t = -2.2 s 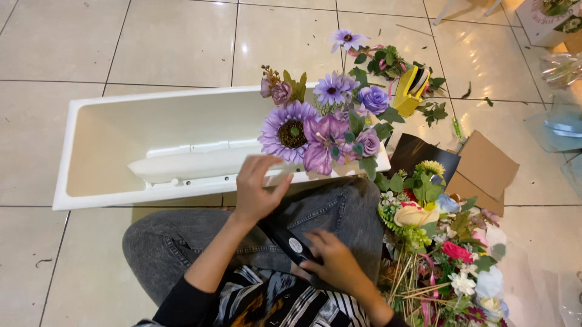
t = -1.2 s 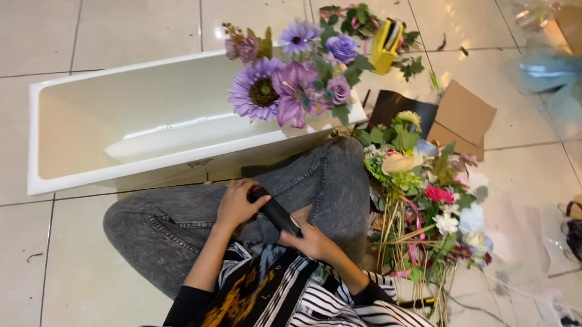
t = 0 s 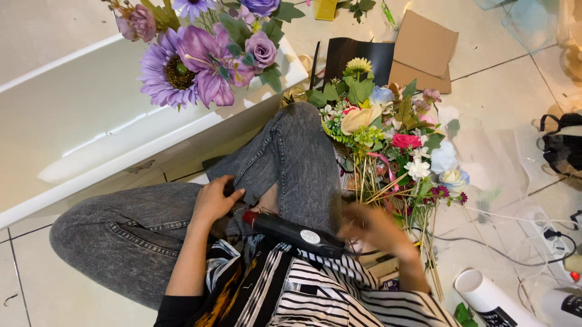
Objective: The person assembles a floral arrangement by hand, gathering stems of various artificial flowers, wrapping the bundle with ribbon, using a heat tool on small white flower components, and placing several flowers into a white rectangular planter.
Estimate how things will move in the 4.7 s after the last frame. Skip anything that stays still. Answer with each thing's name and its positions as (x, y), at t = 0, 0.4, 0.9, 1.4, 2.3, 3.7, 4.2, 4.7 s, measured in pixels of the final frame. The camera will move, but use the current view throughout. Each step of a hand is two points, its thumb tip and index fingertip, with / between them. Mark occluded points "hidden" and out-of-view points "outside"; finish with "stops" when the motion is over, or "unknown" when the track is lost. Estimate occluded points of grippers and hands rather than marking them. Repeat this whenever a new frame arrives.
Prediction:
white flower sprig on a wooden stick: (417, 168) (418, 163) (462, 155) (451, 106) (313, 140) (300, 152) (294, 144) (291, 122)
left hand: (242, 191)/(234, 179) (243, 193)/(234, 181) (243, 193)/(233, 180) (289, 190)/(291, 167) (263, 174)/(271, 170) (267, 180)/(271, 179) (264, 170)/(268, 166) (265, 144)/(265, 140)
right hand: (336, 234)/(337, 218) (408, 168)/(422, 170) (453, 164)/(451, 168) (447, 129)/(431, 131) (290, 155)/(294, 151) (286, 172)/(287, 162) (278, 165)/(278, 158) (279, 138)/(281, 129)

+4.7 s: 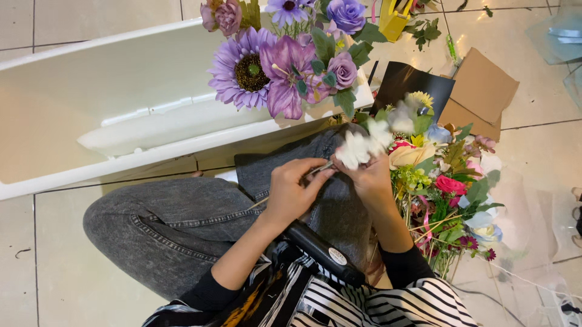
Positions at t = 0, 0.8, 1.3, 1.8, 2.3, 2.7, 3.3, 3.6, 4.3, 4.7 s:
white flower sprig on a wooden stick: (356, 150) (378, 114) (375, 125) (371, 149) (370, 146) (378, 137) (384, 106) (399, 117) (375, 156) (368, 159)
left hand: (330, 168)/(329, 163) (339, 139)/(341, 142) (339, 138)/(340, 143) (340, 146)/(326, 155) (330, 157)/(323, 158) (340, 144)/(344, 144) (348, 136)/(346, 134) (357, 150)/(360, 145) (332, 188)/(330, 191) (324, 191)/(331, 174)
right hand: (336, 160)/(339, 152) (355, 125)/(351, 129) (414, 29)/(421, 29) (399, 10)/(410, 15) outside/(413, 2) (395, 31)/(397, 38) outside (424, 165)/(425, 169) (344, 181)/(343, 183) (338, 180)/(338, 184)

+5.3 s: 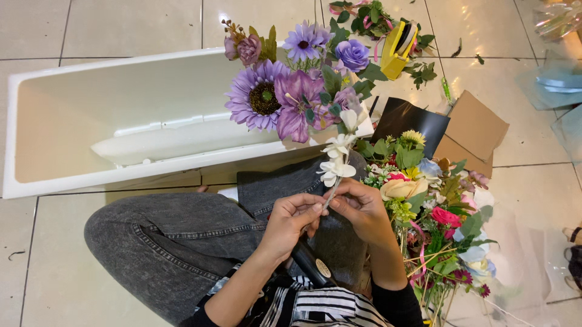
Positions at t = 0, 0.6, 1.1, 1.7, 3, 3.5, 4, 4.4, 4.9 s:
white flower sprig on a wooden stick: (337, 165) (363, 180) (364, 186) (345, 163) (374, 194) (334, 176) (349, 180) (336, 187) (341, 192)
left hand: (321, 206)/(326, 201) (320, 203)/(323, 208) (323, 204)/(324, 205) (325, 200)/(328, 206) (325, 212)/(324, 218) (320, 225)/(325, 232) (310, 217)/(315, 223) (303, 213)/(308, 218) (298, 217)/(299, 221)
right hand: (326, 197)/(324, 196) (325, 202)/(322, 199) (328, 199)/(325, 196) (330, 191)/(328, 192) (330, 204)/(325, 198) (327, 231)/(318, 224) (311, 219)/(314, 214) (303, 210)/(312, 207) (300, 207)/(302, 202)

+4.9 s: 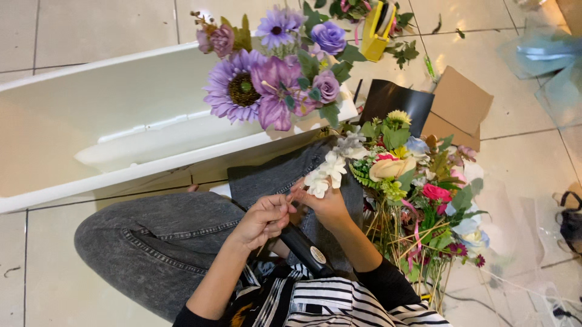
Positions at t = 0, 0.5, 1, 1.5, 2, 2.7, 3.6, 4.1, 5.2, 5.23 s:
white flower sprig on a wooden stick: (326, 175) (231, 138) (81, 10) (201, 45) (208, 57) (210, 67) (199, 53) stops
mixed flower bunch with cream rose: (392, 168) (392, 168) (392, 168) (392, 168) (392, 168) (392, 168) (392, 168) (443, 186) (406, 182) (406, 182)
left hand: (288, 205)/(290, 210) (252, 198)/(257, 196) (139, 56)/(138, 51) (209, 77)/(214, 75) (211, 91)/(222, 84) (218, 102)/(216, 105) (257, 161)/(254, 163) (348, 245)/(357, 211) stops
right hand: (288, 195)/(290, 190) (237, 183)/(245, 179) (248, 174)/(244, 169) (284, 179)/(283, 179) (286, 179)/(283, 179) (290, 177)/(286, 177) (429, 210)/(436, 205) (404, 221)/(421, 213) (432, 230)/(439, 234) (432, 231)/(438, 234)

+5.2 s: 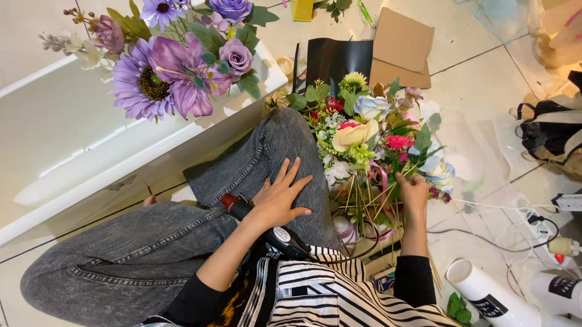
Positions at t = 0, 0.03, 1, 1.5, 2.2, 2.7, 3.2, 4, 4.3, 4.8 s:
pink blossom stem with olive leaves: (406, 102) (406, 102) (397, 107) (467, 142) (377, 146) (251, 151) (357, 112) outside outside outside
left hand: (311, 213)/(311, 179) (311, 213)/(310, 179) (308, 212)/(310, 178) (309, 212)/(311, 179) (263, 171)/(272, 152) (215, 177)/(222, 162) (219, 156)/(209, 137) (150, 11)/outside (214, 57)/(197, 27) (215, 71)/(192, 44)
right hand: (398, 176)/(406, 178) (398, 177)/(404, 178) (378, 155)/(375, 152) (416, 152)/(416, 147) (291, 171)/(292, 169) (227, 177)/(240, 190) (295, 126)/(291, 133) outside outside outside

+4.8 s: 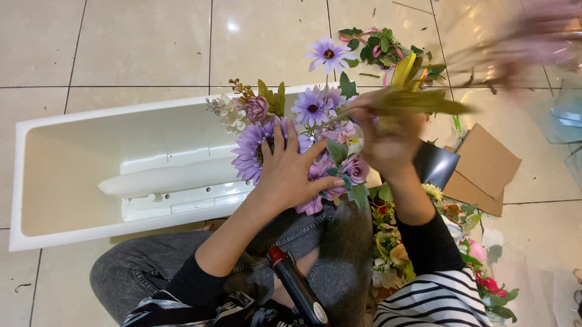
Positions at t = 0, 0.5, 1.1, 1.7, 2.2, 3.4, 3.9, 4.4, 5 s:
black heat gun with red nozzle: (297, 286) (297, 286) (297, 286) (297, 286) (297, 286) (297, 286) (297, 286) (303, 281) (300, 270)
pink blossom stem with olive leaves: (427, 91) (318, 88) (305, 101) (310, 101) (293, 96) (291, 105) stops
left hand: (344, 184)/(325, 143) (337, 178)/(313, 148) (291, 133)/(289, 113) (309, 111)/(301, 116) (302, 110)/(294, 115) (301, 126)/(291, 107) (262, 134)/(257, 119) (273, 284)/(272, 270) (273, 293)/(266, 269)
right hand: (349, 107)/(357, 109) (307, 126)/(306, 122) (296, 132)/(299, 125) (303, 129)/(310, 125) (303, 136)/(307, 132) (308, 138)/(306, 121) (398, 175)/(398, 172) (296, 311)/(294, 282) (288, 318)/(291, 290)

